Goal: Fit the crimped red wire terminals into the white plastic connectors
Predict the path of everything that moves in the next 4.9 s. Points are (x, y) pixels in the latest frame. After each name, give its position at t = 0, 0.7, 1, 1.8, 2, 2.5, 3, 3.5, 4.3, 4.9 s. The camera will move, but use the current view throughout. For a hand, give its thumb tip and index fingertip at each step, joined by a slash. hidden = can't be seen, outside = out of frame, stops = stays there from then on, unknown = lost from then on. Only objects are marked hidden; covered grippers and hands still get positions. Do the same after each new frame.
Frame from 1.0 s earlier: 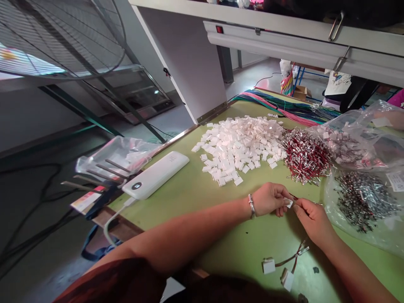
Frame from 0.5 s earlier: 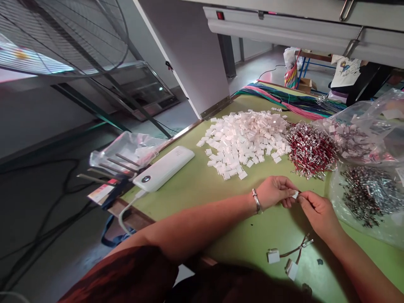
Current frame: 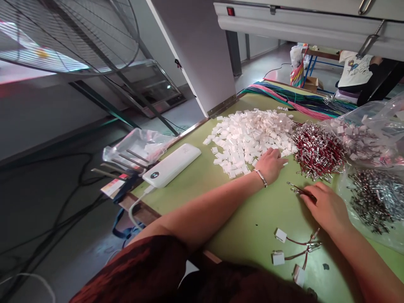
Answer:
white plastic connector: hidden (286, 170) (293, 187) (290, 203) (278, 224) stops
white plastic connector: hidden hidden hidden hidden hidden (277, 169) (294, 183) (297, 192) (285, 220) (285, 220)
crimped red wire: (299, 190) (299, 193) (301, 195) (297, 209) (296, 233) stops
crimped red wire: hidden hidden hidden hidden hidden (298, 192) (302, 194) (303, 201) (301, 240) (301, 240)
left hand: (283, 165)/(286, 163) (287, 174)/(290, 169) (297, 183)/(300, 184) (295, 186)/(291, 181) (267, 159)/(271, 160) (280, 175)/(278, 169) (297, 184)/(298, 181) (300, 195)/(301, 190) (269, 161)/(261, 156) (289, 179)/(293, 173)
right hand: (304, 194)/(302, 195) (304, 197)/(305, 203) (306, 198)/(304, 204) (296, 210)/(297, 220) (296, 210)/(295, 217) (304, 194)/(305, 199) (309, 196)/(305, 198) (303, 198)/(306, 211) (300, 203)/(299, 208) (309, 197)/(308, 198)

